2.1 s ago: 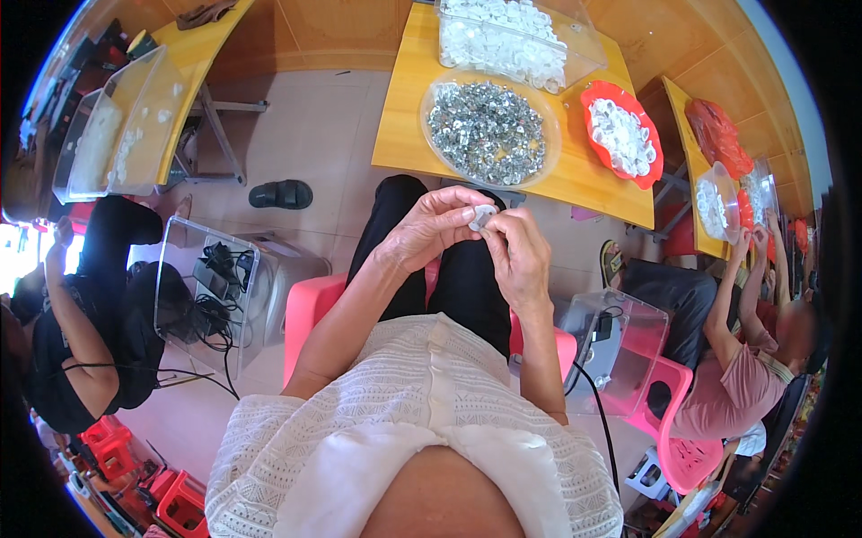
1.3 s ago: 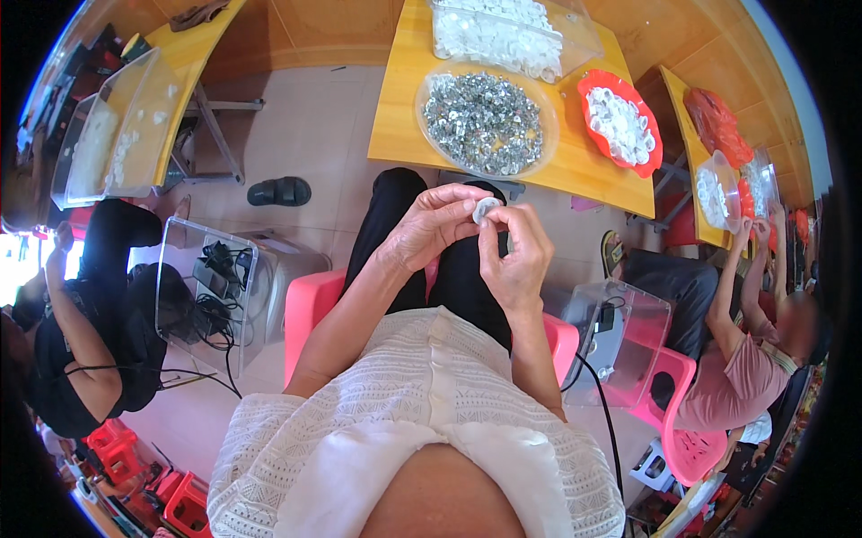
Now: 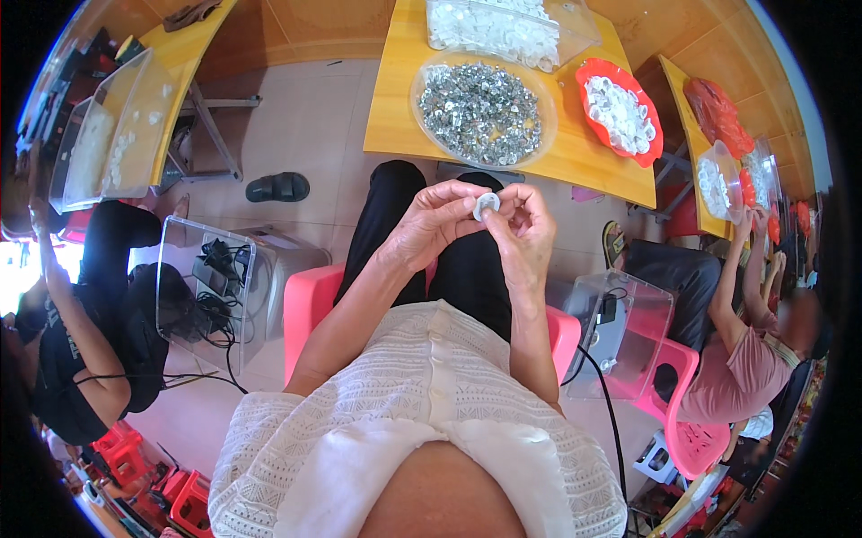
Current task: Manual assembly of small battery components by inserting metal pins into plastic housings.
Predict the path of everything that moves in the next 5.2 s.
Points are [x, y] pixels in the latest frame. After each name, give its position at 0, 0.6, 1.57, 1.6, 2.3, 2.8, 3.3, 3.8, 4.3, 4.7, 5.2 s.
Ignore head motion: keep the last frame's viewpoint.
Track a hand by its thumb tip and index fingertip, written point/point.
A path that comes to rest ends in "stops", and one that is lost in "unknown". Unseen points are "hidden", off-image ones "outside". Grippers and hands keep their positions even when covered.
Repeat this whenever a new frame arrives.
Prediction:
white round plastic housing: [486, 204] [481, 202] [493, 211] [494, 210] [548, 144] hidden hidden hidden hidden hidden hidden
left hand: [468, 196]/[482, 191] [463, 191]/[478, 185] [483, 206]/[494, 200] [484, 205]/[495, 200] [546, 127]/[551, 135] [616, 78]/[614, 76] [512, 3]/[512, 0] [480, 35]/[482, 34] [466, 15]/[473, 14] outside [464, 176]/[465, 163]
right hand: [485, 208]/[501, 197] [501, 202]/[499, 197] [490, 212]/[501, 208] [490, 211]/[502, 207] [459, 235]/[468, 238] [459, 232]/[466, 236] [458, 233]/[465, 235] [458, 234]/[465, 237] [459, 232]/[465, 235] [460, 235]/[467, 238] [478, 202]/[497, 161]

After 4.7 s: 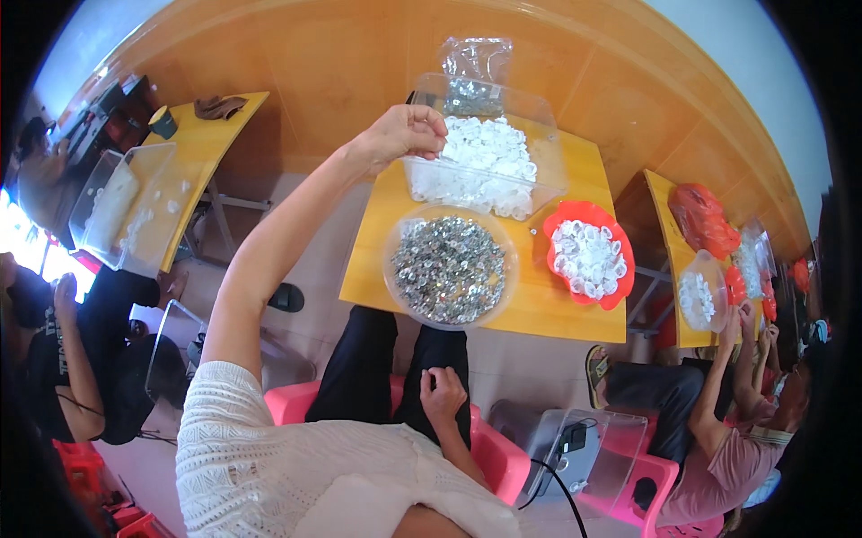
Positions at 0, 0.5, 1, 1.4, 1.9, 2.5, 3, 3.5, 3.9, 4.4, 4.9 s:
white round plastic housing: hidden [426, 338] [432, 366] [439, 355] [438, 357] [412, 343] [412, 342] [414, 342] [417, 334] [415, 342] [408, 335]
small silver metal pin: hidden hidden hidden hidden hidden hidden hidden hidden [467, 286] [475, 278] [427, 321]
left hand: [440, 147]/[440, 138] [417, 333]/[418, 322] [418, 351]/[436, 342] [418, 347]/[437, 338] [420, 351]/[436, 340] [394, 336]/[414, 327] [392, 333]/[414, 326] [397, 336]/[416, 326] [403, 323]/[420, 321] [401, 327]/[421, 328] [400, 318]/[421, 319]
right hand: [427, 371]/[433, 374] [424, 358]/[445, 323] [427, 371]/[436, 352] [449, 356]/[455, 346] [448, 356]/[457, 344] [485, 311]/[489, 306] [461, 289]/[461, 286] [468, 285]/[468, 283] [466, 286]/[467, 282] [472, 282]/[477, 272] [432, 319]/[437, 304]

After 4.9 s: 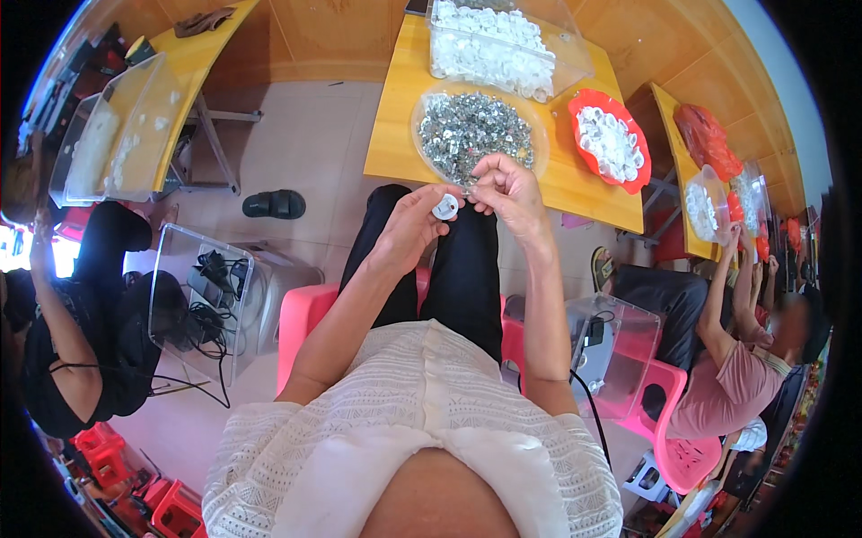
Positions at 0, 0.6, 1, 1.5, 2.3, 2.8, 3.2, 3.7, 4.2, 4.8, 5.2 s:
white round plastic housing: [446, 207] [439, 211] [444, 214] [444, 218] [464, 217] [468, 225] [470, 224] [474, 222] [479, 229] stops
small silver metal pin: [467, 191] [459, 199] [458, 198] [484, 190] [468, 224] hidden hidden hidden hidden hidden hidden
left hand: [438, 189]/[458, 190] [453, 205]/[458, 202] [447, 202]/[458, 200] [444, 201]/[457, 200] [451, 209]/[468, 202] [457, 217]/[477, 210] [459, 217]/[480, 207] [464, 229]/[479, 211] [468, 232]/[482, 214] [469, 237]/[482, 218] [468, 229]/[485, 216]
right hand: [473, 188]/[477, 173] [463, 197]/[466, 190] [462, 205]/[464, 198] [490, 191]/[494, 188] [471, 225]/[479, 220] [463, 234]/[475, 224] [476, 232]/[478, 227] [480, 231]/[483, 227] [477, 232]/[492, 220] [476, 233]/[489, 223] [511, 226]/[505, 226]

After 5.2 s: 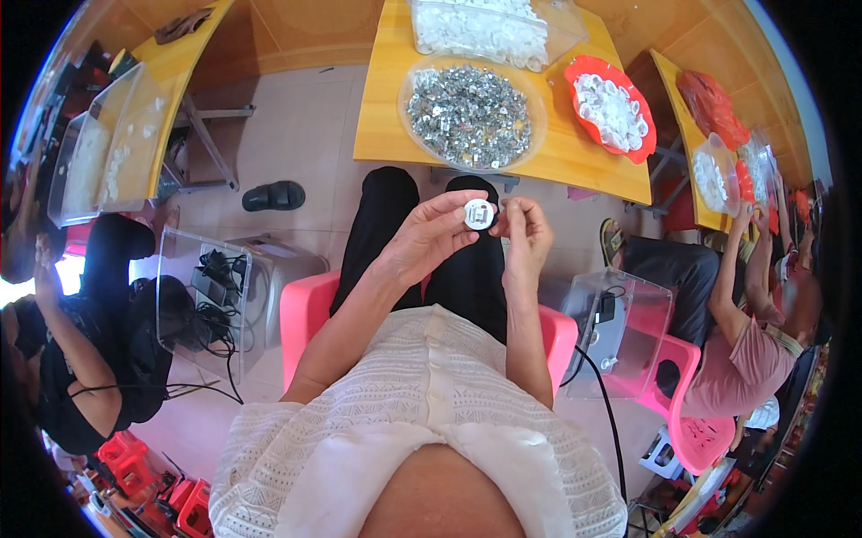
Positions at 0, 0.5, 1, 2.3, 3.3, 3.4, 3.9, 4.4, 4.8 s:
white round plastic housing: [478, 214] [494, 197] hidden hidden hidden hidden hidden hidden hidden
white round plastic housing: hidden hidden hidden hidden [465, 195] [471, 212] [485, 223] [476, 225] [448, 215]
left hand: [464, 208]/[481, 193] [480, 186]/[496, 182] [603, 104]/[603, 107] [459, 24]/[461, 22] [452, 184]/[459, 182] [459, 203]/[465, 199] [463, 207]/[478, 202] [459, 213]/[480, 206] [429, 205]/[451, 198]
right hand: [510, 202]/[504, 202] [454, 230]/[471, 208] [447, 232]/[461, 208] [447, 233]/[461, 211] [474, 217]/[498, 182] [463, 225]/[487, 187] [468, 235]/[488, 205] [465, 240]/[482, 208] [516, 169]/[518, 161]

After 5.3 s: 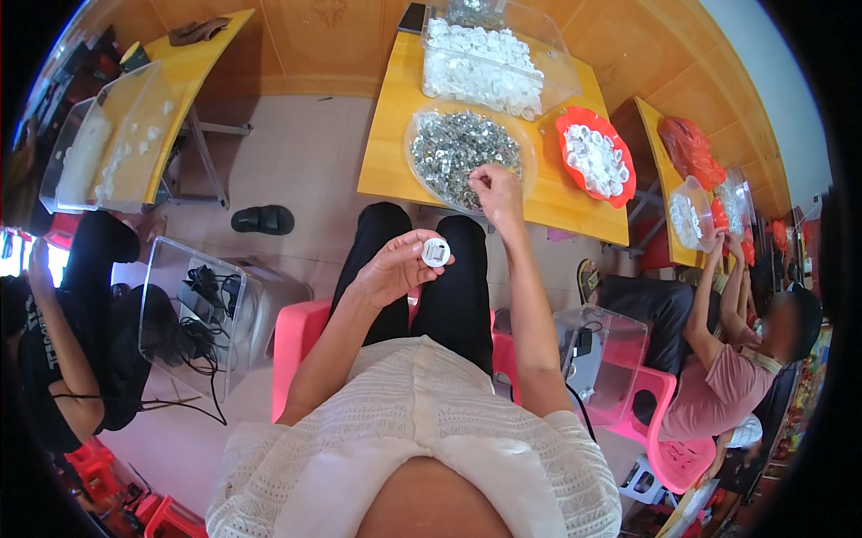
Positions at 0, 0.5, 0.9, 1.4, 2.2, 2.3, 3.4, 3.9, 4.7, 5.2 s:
white round plastic housing: [435, 252] [440, 249] [440, 249] [439, 242] [449, 232] [449, 232] [454, 237] [453, 235] [458, 232] [467, 237]
small silver metal pin: hidden [475, 178] [477, 179] [480, 175] [454, 229] [454, 229] hidden hidden hidden hidden
left hand: [417, 242]/[438, 237] [423, 236]/[442, 235] [424, 238]/[442, 236] [421, 232]/[440, 227] [432, 225]/[443, 215] [433, 226]/[444, 216] [438, 235]/[449, 221] [441, 242]/[447, 224] [452, 241]/[457, 227] [460, 246]/[466, 234]
right hand: [473, 183]/[475, 178] [491, 168]/[487, 167] [488, 170]/[488, 165] [484, 173]/[488, 163] [459, 237]/[463, 222] [458, 238]/[462, 223] [463, 244]/[469, 228] [458, 244]/[464, 237] [459, 242]/[467, 235] [467, 244]/[477, 239]

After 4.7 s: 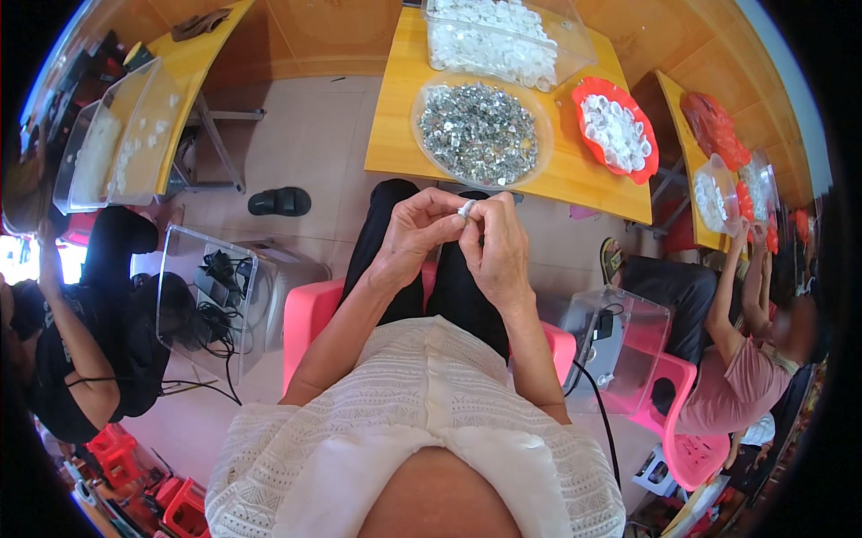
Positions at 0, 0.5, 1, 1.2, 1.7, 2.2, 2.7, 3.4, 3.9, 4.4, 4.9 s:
white round plastic housing: [466, 208] [476, 214] [484, 224] [482, 224] [471, 222] [467, 222] [467, 225] [485, 217] hidden hidden hidden
left hand: [460, 218]/[465, 204] [468, 224]/[475, 211] [466, 220]/[480, 209] [467, 221]/[481, 207] [468, 223]/[477, 209] [465, 222]/[471, 212] [461, 221]/[470, 212] [464, 222]/[462, 198] [450, 229]/[454, 223] [455, 238]/[459, 233] [460, 270]/[466, 263]
right hand: [468, 220]/[476, 212] [477, 222]/[486, 217] [490, 226]/[498, 214] [487, 228]/[493, 216] [479, 226]/[483, 217] [474, 228]/[479, 219] [479, 228]/[478, 219] [496, 217]/[497, 211] [610, 153]/[610, 151] [649, 150]/[654, 143] [537, 243]/[537, 238]

